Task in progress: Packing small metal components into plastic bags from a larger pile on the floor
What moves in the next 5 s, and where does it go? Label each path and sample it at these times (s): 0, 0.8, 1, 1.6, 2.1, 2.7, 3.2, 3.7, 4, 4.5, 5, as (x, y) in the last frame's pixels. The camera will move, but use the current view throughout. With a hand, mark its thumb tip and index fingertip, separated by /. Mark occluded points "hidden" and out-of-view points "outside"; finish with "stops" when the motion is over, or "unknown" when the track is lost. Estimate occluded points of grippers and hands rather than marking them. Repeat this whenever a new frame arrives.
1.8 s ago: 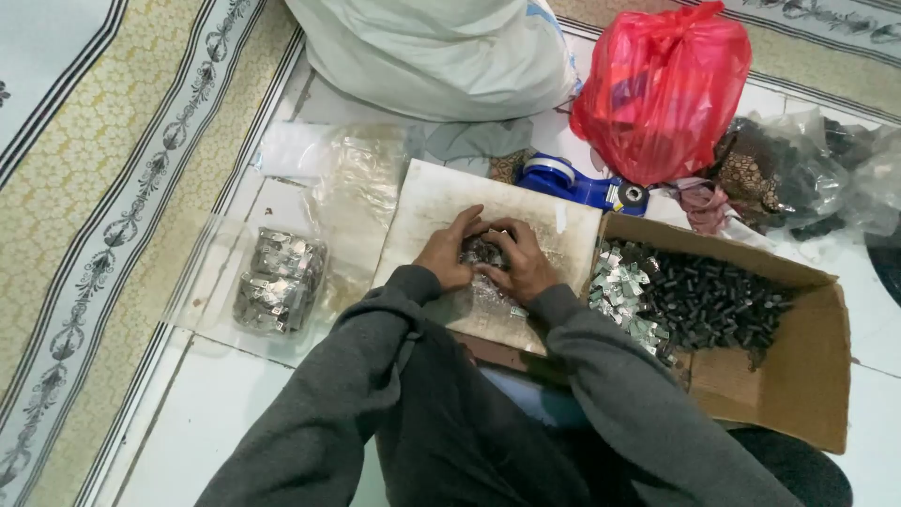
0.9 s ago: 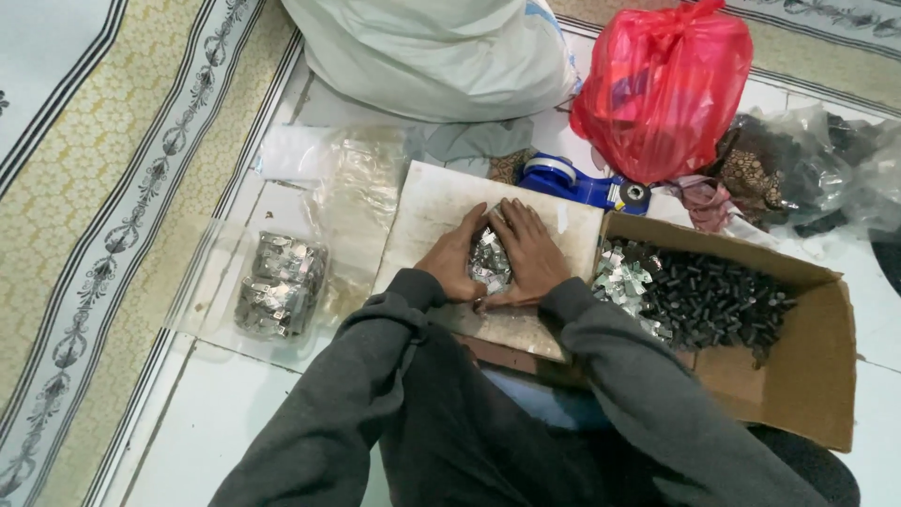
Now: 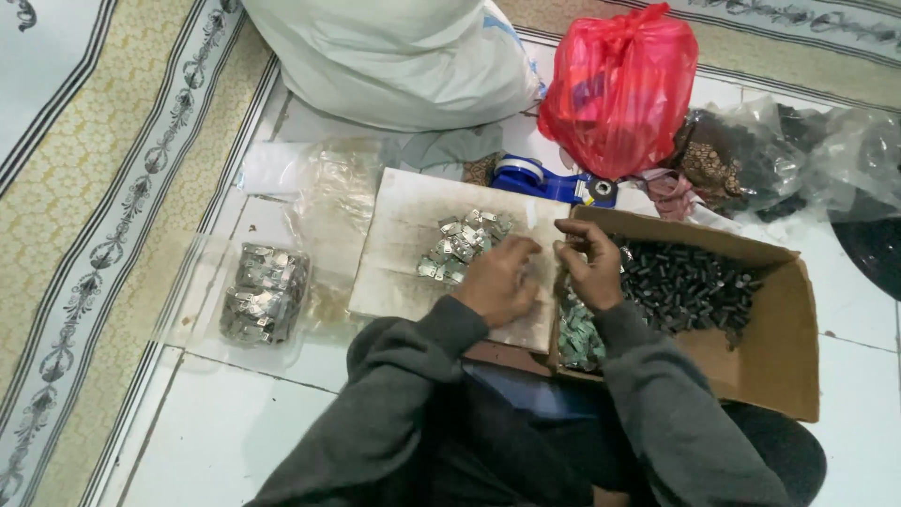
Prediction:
pile of silver metal clips: (462, 244) (462, 244) (462, 244) (462, 244) (462, 244) (462, 244) (476, 256) (474, 257) (460, 253) (480, 246) (480, 246)
handful of silver metal clips: hidden (595, 301) (592, 298) (614, 289) (599, 276) (504, 263) hidden hidden hidden hidden hidden
left hand: (527, 282)/(539, 251) (578, 311)/(567, 297) (581, 303)/(563, 288) (582, 277)/(594, 271) (567, 259)/(586, 248) (470, 231)/(484, 221) (450, 308)/(440, 217) (451, 279)/(463, 238) (413, 253)/(399, 236) (364, 273)/(357, 278) (360, 272)/(320, 265)
right hand: (552, 247)/(555, 227) (588, 308)/(586, 294) (590, 302)/(593, 296) (634, 275)/(616, 273) (647, 265)/(630, 260) (567, 262)/(546, 227) (473, 301)/(493, 212) (465, 277)/(473, 235) (451, 255)/(453, 237) (377, 259)/(364, 231) (360, 230)/(360, 230)

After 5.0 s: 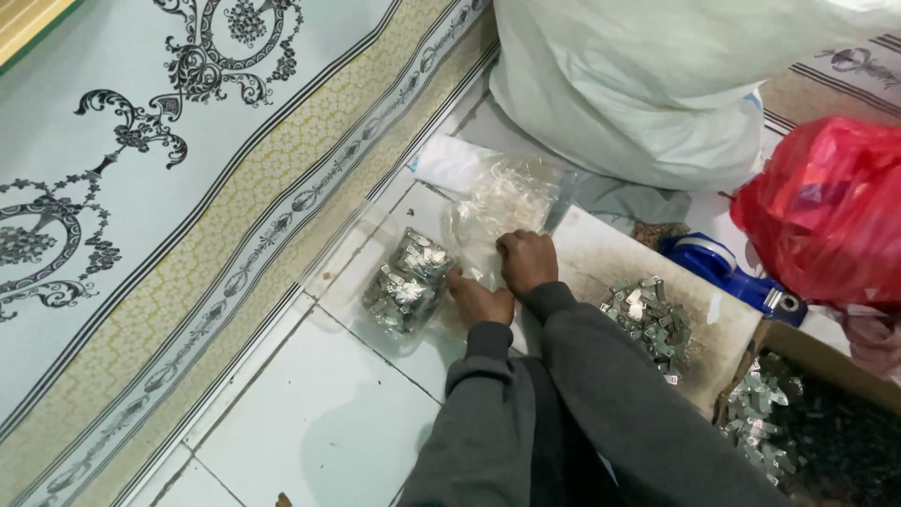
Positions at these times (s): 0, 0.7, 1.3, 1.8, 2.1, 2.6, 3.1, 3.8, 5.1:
pile of silver metal clips: (648, 321) (648, 321) (648, 321) (648, 321) (648, 321) (648, 321) (648, 321) (648, 321) (675, 327)
small clear plastic bag: (481, 258) (506, 292) (591, 318) (595, 317) (594, 307) (594, 304) (599, 302) (595, 293) (578, 281)
left hand: (494, 289)/(456, 268) (524, 279)/(509, 297) (600, 325)/(593, 326) (593, 326)/(595, 314) (594, 327)/(591, 291) (583, 308)/(577, 292) (603, 313)/(607, 329) (602, 308)/(615, 290) (624, 305)/(642, 283)
right hand: (504, 247)/(502, 246) (515, 332)/(531, 275) (589, 346)/(600, 309) (611, 321)/(629, 295) (610, 313)/(612, 303) (617, 308)/(618, 296) (615, 307)/(619, 299) (630, 304)/(636, 293) (623, 313)/(628, 303)

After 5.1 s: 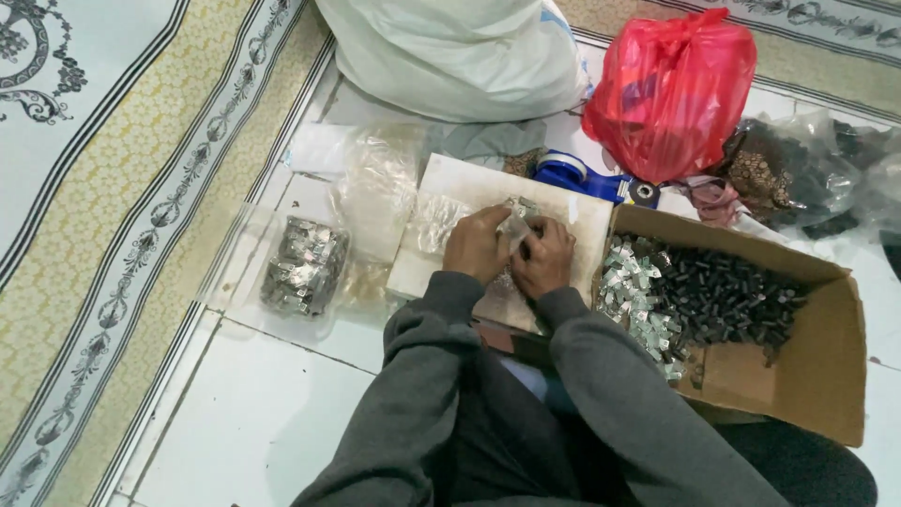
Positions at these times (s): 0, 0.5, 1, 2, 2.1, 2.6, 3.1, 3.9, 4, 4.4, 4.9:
pile of silver metal clips: (517, 234) (520, 232) (514, 232) (514, 232) (514, 232) (514, 232) (514, 232) (514, 232) (514, 232) (512, 247) (538, 247)
small clear plastic bag: (453, 225) (452, 228) (452, 230) (452, 231) (453, 231) (452, 231) (441, 224) (447, 189) (448, 190) (452, 233) (443, 231)
left hand: (498, 235)/(510, 212) (504, 235)/(515, 213) (511, 241)/(521, 216) (526, 253)/(527, 221) (528, 253)/(528, 221) (530, 256)/(528, 221) (497, 233)/(507, 197) (404, 121)/(420, 124) (399, 118)/(411, 121) (469, 180)/(477, 177) (527, 239)/(533, 198)
right hand: (516, 248)/(518, 238) (543, 218)/(536, 228) (613, 194)/(587, 210) (559, 202)/(556, 204) (563, 206)/(559, 217) (562, 215)/(547, 221) (520, 228)/(527, 223) (467, 106)/(484, 142) (483, 99)/(493, 129) (503, 269)/(533, 200) (509, 249)/(518, 242)

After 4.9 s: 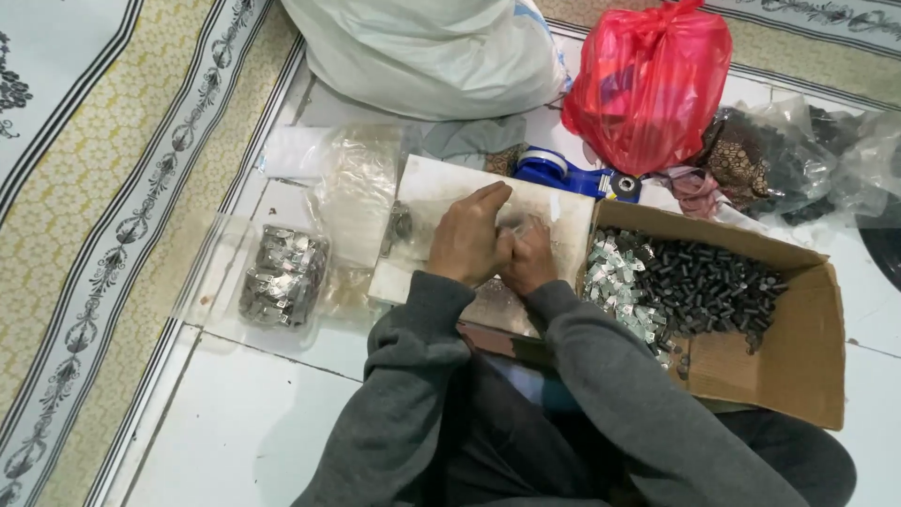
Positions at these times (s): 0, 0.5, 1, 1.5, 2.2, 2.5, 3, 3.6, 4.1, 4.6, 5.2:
pile of silver metal clips: (510, 239) (502, 261) (502, 261) (502, 261) (502, 261) (502, 261) (472, 246) (468, 247) (484, 268) stops
small clear plastic bag: (417, 225) (419, 219) (418, 221) (415, 227) (415, 227) (444, 210) (424, 205) (436, 209) (394, 230) (397, 232) (402, 236)
left hand: (502, 231)/(507, 189) (497, 226)/(506, 184) (502, 230)/(509, 186) (503, 230)/(503, 184) (499, 231)/(499, 186) (451, 207)/(453, 157) (431, 204)/(433, 154) (446, 213)/(451, 162) (461, 218)/(466, 168) (476, 225)/(481, 175) (485, 227)/(488, 175)
right hand: (487, 242)/(496, 234) (555, 190)/(537, 210) (587, 173)/(573, 194) (550, 173)/(549, 183) (547, 203)/(535, 164) (575, 172)/(546, 140) (465, 267)/(467, 221) (488, 219)/(493, 225) (541, 181)/(538, 198) (571, 178)/(567, 198) (537, 145)/(540, 169)

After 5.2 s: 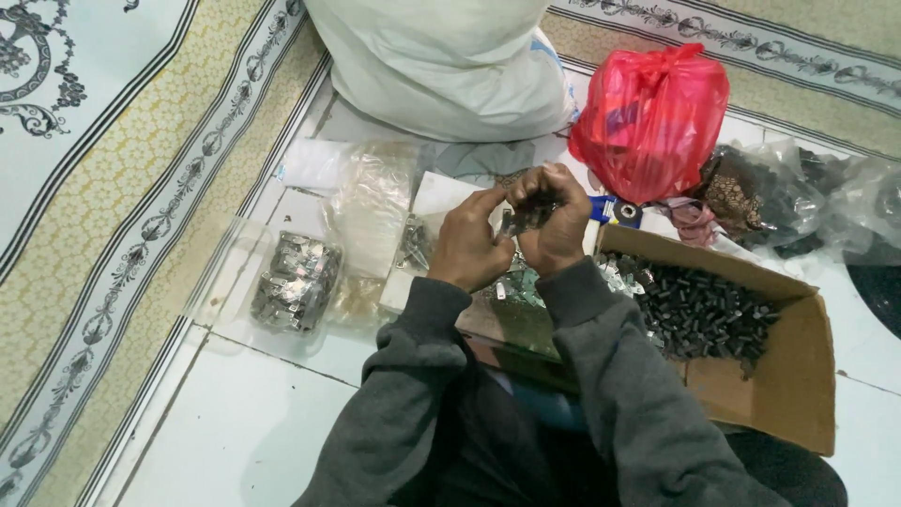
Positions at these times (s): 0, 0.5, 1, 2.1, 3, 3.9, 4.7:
pile of silver metal clips: (515, 282) (515, 282) (515, 282) (503, 273) (494, 243) stops
small clear plastic bag: (421, 244) (419, 242) (408, 245) (419, 238) (444, 245) stops
left hand: (500, 239)/(505, 190) (500, 240)/(506, 194) (472, 220)/(475, 174) (503, 237)/(509, 193) (538, 275)/(542, 235) (533, 273)/(538, 230) (533, 273)/(538, 226)
right hand: (553, 164)/(555, 186) (540, 179)/(536, 155) (587, 193)/(570, 160) (502, 238)/(511, 247) (575, 209)/(561, 232) (589, 222)/(581, 234) (602, 239)/(564, 244)

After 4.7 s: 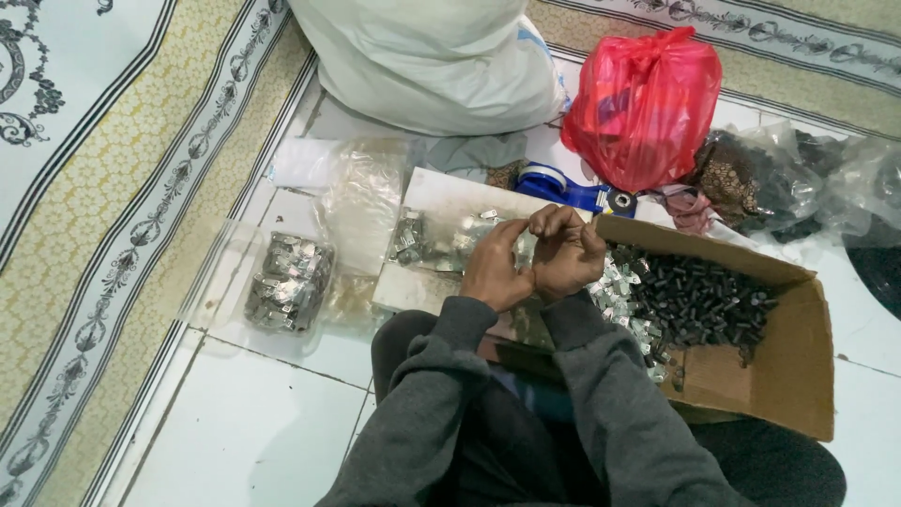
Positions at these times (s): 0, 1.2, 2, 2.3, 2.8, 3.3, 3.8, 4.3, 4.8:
pile of silver metal clips: (483, 231) (483, 231) (462, 256) (482, 275) (497, 284) (529, 303) stops
small clear plastic bag: (434, 241) (397, 221) (395, 252) (400, 246) (426, 247) stops
left hand: (522, 268)/(527, 221) (367, 180)/(384, 156) (421, 207)/(431, 178) (476, 224)/(482, 195) (514, 249)/(518, 223) (516, 257)/(520, 222) stops
right hand: (590, 232)/(553, 238) (413, 180)/(425, 189) (450, 272)/(478, 217) (477, 251)/(487, 254) (542, 213)/(536, 231) (572, 207)/(559, 213) (588, 185)/(571, 200) (557, 208)/(548, 201) (575, 211)/(544, 207)

